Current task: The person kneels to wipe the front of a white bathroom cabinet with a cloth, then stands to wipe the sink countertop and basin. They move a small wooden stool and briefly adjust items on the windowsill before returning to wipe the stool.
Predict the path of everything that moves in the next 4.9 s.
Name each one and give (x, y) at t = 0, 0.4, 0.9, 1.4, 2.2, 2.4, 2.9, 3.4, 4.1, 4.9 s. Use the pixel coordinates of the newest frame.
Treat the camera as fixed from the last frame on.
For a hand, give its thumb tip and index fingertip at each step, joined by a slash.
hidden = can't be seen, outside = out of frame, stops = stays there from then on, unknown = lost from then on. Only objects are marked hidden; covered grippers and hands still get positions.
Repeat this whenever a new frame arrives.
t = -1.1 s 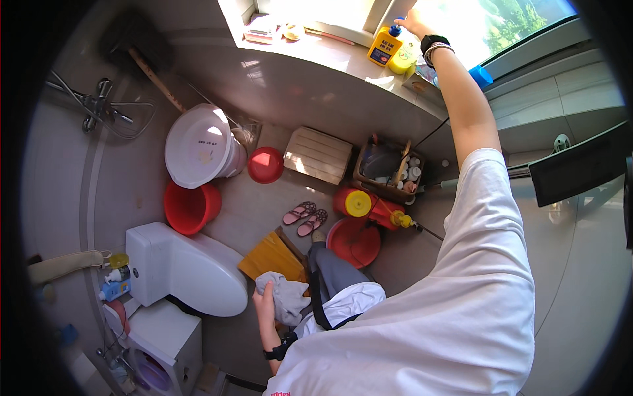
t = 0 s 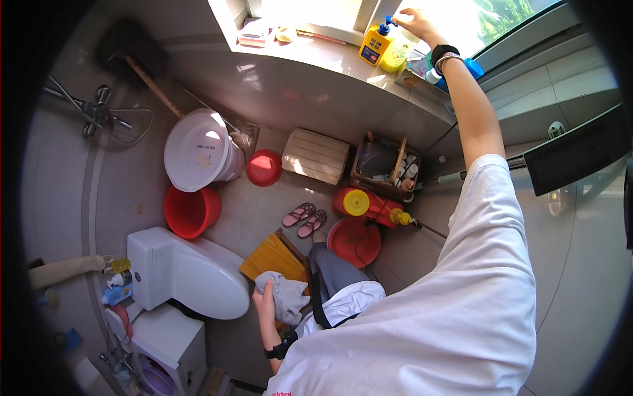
grey cloth: (284, 297) (284, 299) (289, 302) (289, 302) (286, 308) (279, 311) (272, 324) (266, 319) (262, 301) (267, 249)
right hand: (389, 20)/(398, 12) (392, 21)/(394, 17) (397, 17)/(401, 16) (401, 16)/(405, 13) (394, 11)/(409, 1) (382, 14)/(394, 9) (302, 49)/(312, 44) (293, 96)/(294, 92) (296, 197)/(298, 199) (282, 200)/(289, 198)

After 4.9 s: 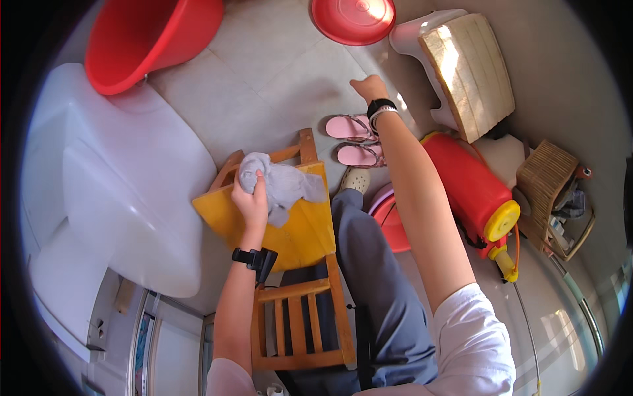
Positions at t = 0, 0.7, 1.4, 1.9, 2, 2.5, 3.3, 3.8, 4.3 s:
grey cloth: (277, 185) (284, 182) (286, 178) (285, 193) (288, 198) (297, 218) (253, 278) (247, 352) outside
small red plastic basin: (352, 17) (351, 29) outside (492, 65) (492, 71) (484, 59) stops
left hand: (259, 172)/(248, 165) (279, 183)/(259, 174) (277, 168)/(258, 158) (268, 184)/(250, 175) (270, 190)/(254, 181) (279, 210)/(266, 200) (224, 273)/(215, 262) (213, 354)/(213, 336) outside
right hand: (351, 85)/(362, 88) (336, 58)/(340, 47) (418, 32)/(423, 32) (490, 103)/(489, 105) (489, 108)/(488, 109) (450, 84)/(446, 83) (455, 133)/(440, 130) (463, 211)/(450, 208) (414, 388)/(385, 379)

